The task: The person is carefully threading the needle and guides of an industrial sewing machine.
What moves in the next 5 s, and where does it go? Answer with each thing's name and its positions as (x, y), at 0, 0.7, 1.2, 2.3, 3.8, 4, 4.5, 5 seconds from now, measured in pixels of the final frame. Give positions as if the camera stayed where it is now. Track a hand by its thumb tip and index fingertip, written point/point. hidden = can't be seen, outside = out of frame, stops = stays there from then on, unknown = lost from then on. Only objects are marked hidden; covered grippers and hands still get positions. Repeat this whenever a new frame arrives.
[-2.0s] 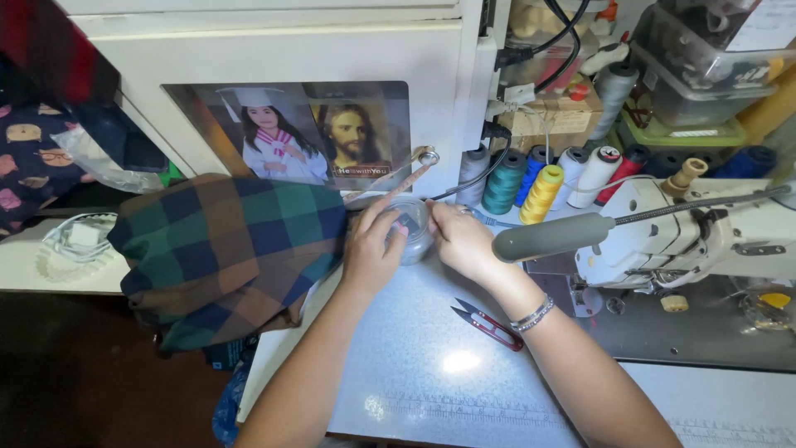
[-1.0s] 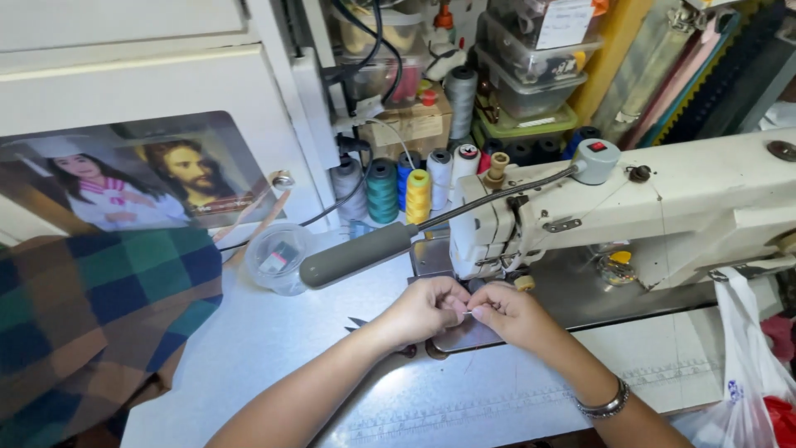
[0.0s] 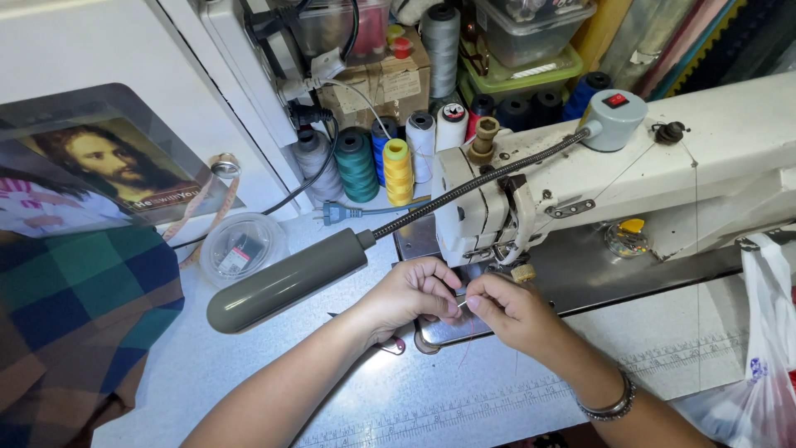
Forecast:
gray gooseneck lamp: (289, 281) (289, 281) (289, 281) (289, 281) (289, 281) (307, 274) (355, 308) (351, 308)
sewing machine needle: (461, 304) (455, 304) (438, 288) (437, 271) hidden hidden hidden hidden
left hand: (459, 315)/(461, 291) (455, 320)/(459, 292) (436, 290)/(438, 275) (437, 269)/(434, 263) (455, 267)/(454, 263) (453, 266)/(451, 263) (453, 268)/(448, 269) (448, 265)/(444, 266)
right hand: (471, 298)/(465, 305) (464, 296)/(460, 310) (504, 386)/(495, 392) (527, 252)/(550, 276) (409, 349)/(330, 336) (370, 261)/(272, 287) (377, 312)/(327, 318) (558, 342)/(514, 355)

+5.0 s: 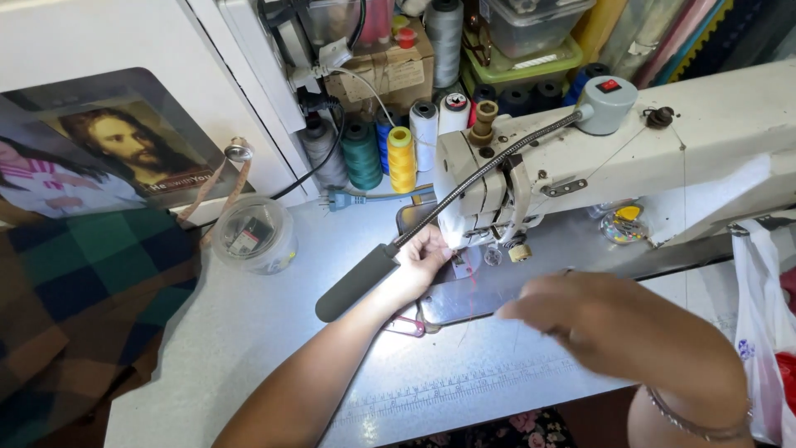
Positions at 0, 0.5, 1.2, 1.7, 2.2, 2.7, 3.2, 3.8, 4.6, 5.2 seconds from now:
left hand: (450, 249)/(445, 250) (455, 248)/(452, 249) (456, 252)/(452, 251) stops
right hand: (552, 317)/(510, 329) (496, 281)/(489, 268) (477, 263)/(473, 256) (476, 265)/(469, 262) (480, 267)/(473, 263) (474, 262)/(468, 261) (483, 261)/(465, 250) (479, 262)/(458, 249) (479, 272)/(459, 250) (472, 268)/(460, 250)

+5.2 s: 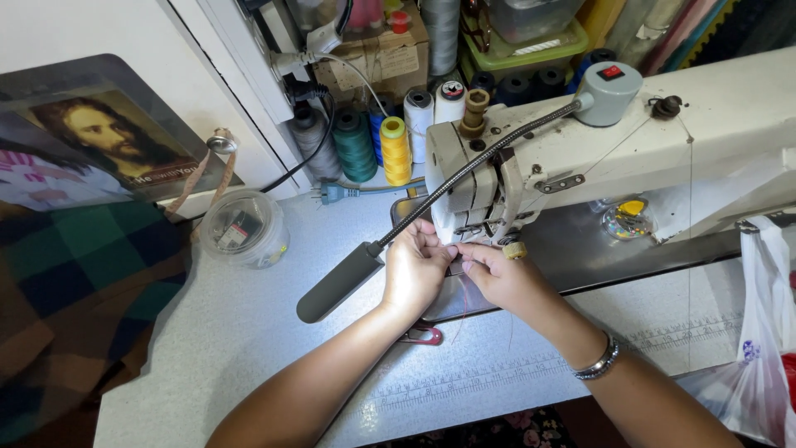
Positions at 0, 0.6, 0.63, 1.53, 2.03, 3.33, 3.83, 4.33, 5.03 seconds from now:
left hand: (451, 248)/(434, 234) (457, 245)/(436, 235) (456, 245)/(436, 234) (450, 246)/(434, 235) (435, 253)/(428, 232) stops
right hand: (464, 262)/(453, 243) (466, 265)/(453, 246) (466, 265)/(452, 245) (471, 273)/(453, 243) (476, 273)/(458, 246) (483, 260)/(465, 244) (489, 267)/(474, 241) (488, 269)/(475, 245) (485, 269)/(466, 248)

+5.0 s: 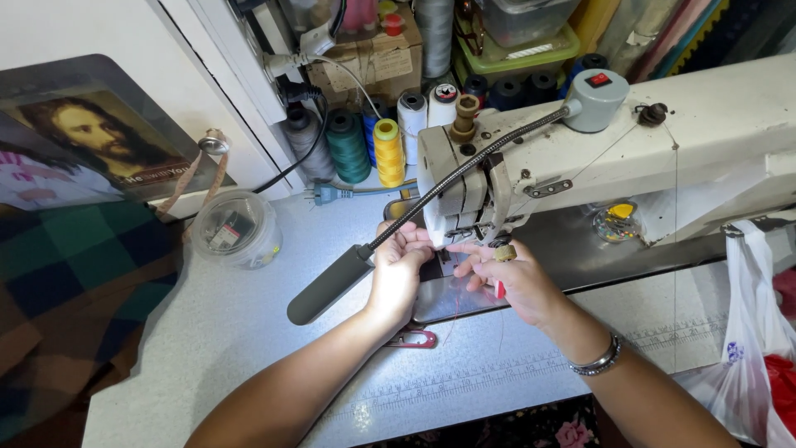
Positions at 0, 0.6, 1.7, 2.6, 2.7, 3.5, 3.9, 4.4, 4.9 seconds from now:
left hand: (426, 251)/(416, 225) (421, 247)/(419, 227) (421, 248)/(423, 234) (424, 259)/(427, 239) (425, 259)/(427, 240) (425, 260)/(427, 240) (426, 263)/(427, 242) (427, 261)/(424, 239) (426, 259)/(423, 236)
right hand: (477, 271)/(458, 250) (478, 274)/(457, 248) (478, 274)/(455, 245) (473, 275)/(453, 246) (475, 275)/(454, 245) (479, 273)/(461, 246) (473, 276)/(455, 244) (471, 272)/(456, 241) (475, 266)/(469, 234)

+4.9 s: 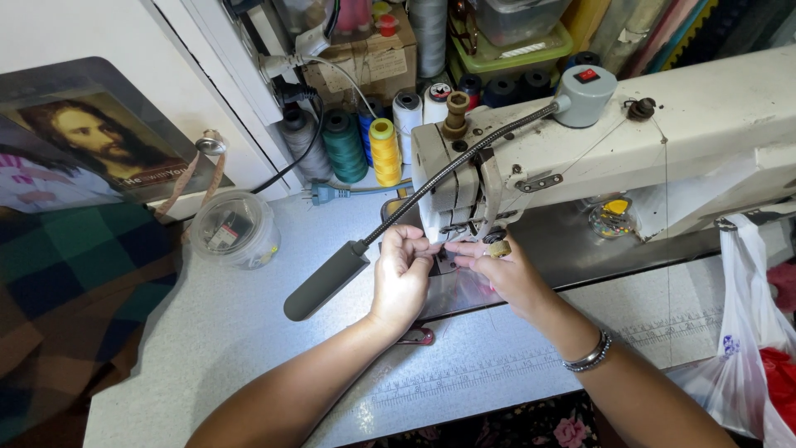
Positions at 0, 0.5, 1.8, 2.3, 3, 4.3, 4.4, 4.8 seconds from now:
right hand: (472, 263)/(465, 231) (467, 265)/(453, 237) (467, 242)/(475, 223) (467, 242)/(480, 223) (464, 239)/(474, 225) stops

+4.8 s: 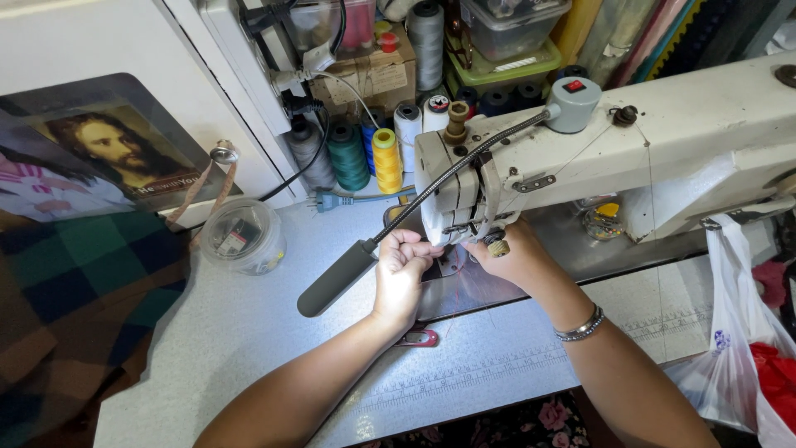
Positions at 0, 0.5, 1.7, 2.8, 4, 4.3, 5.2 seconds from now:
left hand: (423, 261)/(416, 237) (425, 260)/(416, 236) (424, 261)/(416, 237) (425, 254)/(424, 235) (450, 244)/(429, 227) stops

